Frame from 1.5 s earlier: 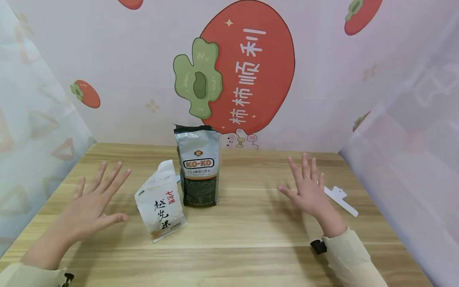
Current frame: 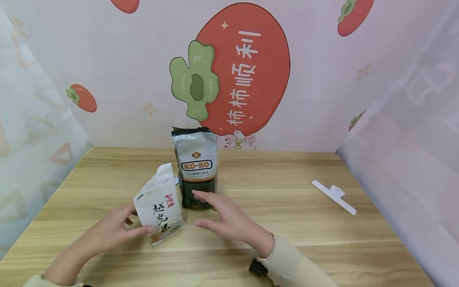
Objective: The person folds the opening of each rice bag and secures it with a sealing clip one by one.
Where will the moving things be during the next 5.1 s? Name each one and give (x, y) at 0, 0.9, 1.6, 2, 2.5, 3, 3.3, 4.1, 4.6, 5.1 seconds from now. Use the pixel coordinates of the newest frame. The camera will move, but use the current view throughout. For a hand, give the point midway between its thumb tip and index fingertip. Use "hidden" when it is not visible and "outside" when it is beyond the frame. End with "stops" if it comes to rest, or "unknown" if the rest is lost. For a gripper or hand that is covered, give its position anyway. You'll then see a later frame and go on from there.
white rice bag: (160, 207) (161, 208) (179, 210) (192, 211) (210, 210) (230, 210) (240, 209) (261, 209) stops
left hand: (151, 219) (152, 222) (171, 222) (182, 223) (200, 222) (220, 222) (231, 221) (253, 219) (260, 206) (261, 190)
right hand: (193, 207) (174, 207) (189, 211) (201, 213) (219, 214) (239, 214) (250, 212) (271, 213) (276, 197) (274, 182)

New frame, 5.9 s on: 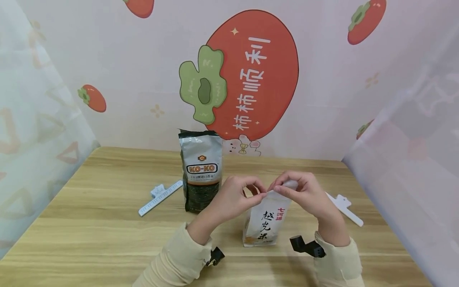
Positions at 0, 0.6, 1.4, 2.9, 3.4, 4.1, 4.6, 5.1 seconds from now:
left hand: (266, 196) (267, 199) (272, 194) (275, 199) (270, 205) (264, 207) stops
right hand: (275, 191) (277, 193) (278, 191) (280, 199) (280, 202) (278, 201) stops

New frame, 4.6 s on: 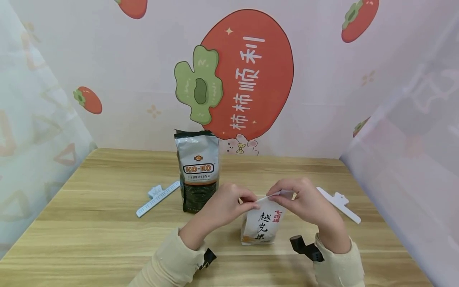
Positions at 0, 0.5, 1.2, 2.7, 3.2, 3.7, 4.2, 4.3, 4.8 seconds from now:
blue sealing clip: (158, 197) (158, 197) (158, 197) (158, 197) (159, 198) (158, 198) (153, 198) (151, 198) (148, 196)
left hand: (260, 208) (258, 206) (247, 206) (152, 189) (152, 196) (152, 194) (153, 194) (152, 194) (145, 190)

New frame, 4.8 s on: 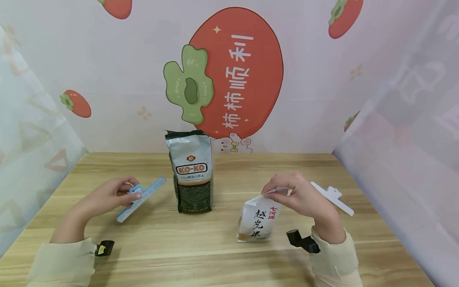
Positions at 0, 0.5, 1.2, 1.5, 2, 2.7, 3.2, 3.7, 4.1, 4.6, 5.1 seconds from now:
blue sealing clip: (141, 199) (139, 194) (157, 197) (174, 201) (201, 203) (219, 205) (224, 207) (230, 208) (234, 206) stops
left hand: (138, 193) (134, 196) (152, 200) (170, 205) (200, 209) (218, 206) (222, 206) (226, 206) (231, 207) stops
right hand: (265, 199) (265, 199) (265, 199) (265, 199) (265, 199) (264, 199) (265, 199) (264, 199) (263, 198) (272, 194) (278, 198)

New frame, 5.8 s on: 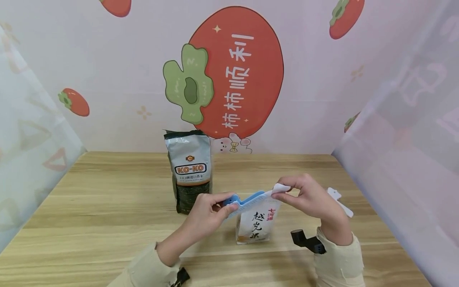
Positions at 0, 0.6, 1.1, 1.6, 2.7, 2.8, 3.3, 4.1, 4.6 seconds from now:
white rice bag: (257, 215) (257, 216) (258, 216) (258, 216) (259, 212) (259, 212) (259, 212) (259, 211) (262, 204)
blue sealing clip: (241, 205) (245, 202) (255, 197) (258, 196) (260, 191) (259, 190) (259, 189) (258, 190) (263, 182)
left hand: (239, 203) (244, 200) (252, 196) (255, 194) (249, 200) (248, 201) (242, 211) (245, 222) (249, 214)
right hand: (279, 200) (277, 200) (274, 202) (272, 201) (274, 203) (274, 204) (272, 211) (264, 224) (267, 216)

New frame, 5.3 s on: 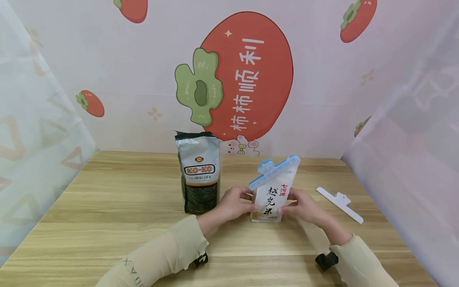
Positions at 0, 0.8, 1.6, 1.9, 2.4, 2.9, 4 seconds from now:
white rice bag: (272, 194) (270, 183) stops
blue sealing clip: (273, 171) (270, 161) stops
left hand: (258, 202) (256, 191) (254, 196) (252, 199) (232, 210) (192, 203) (185, 180)
right hand: (277, 203) (274, 192) (278, 191) (286, 192) (287, 196) (259, 200) (220, 185)

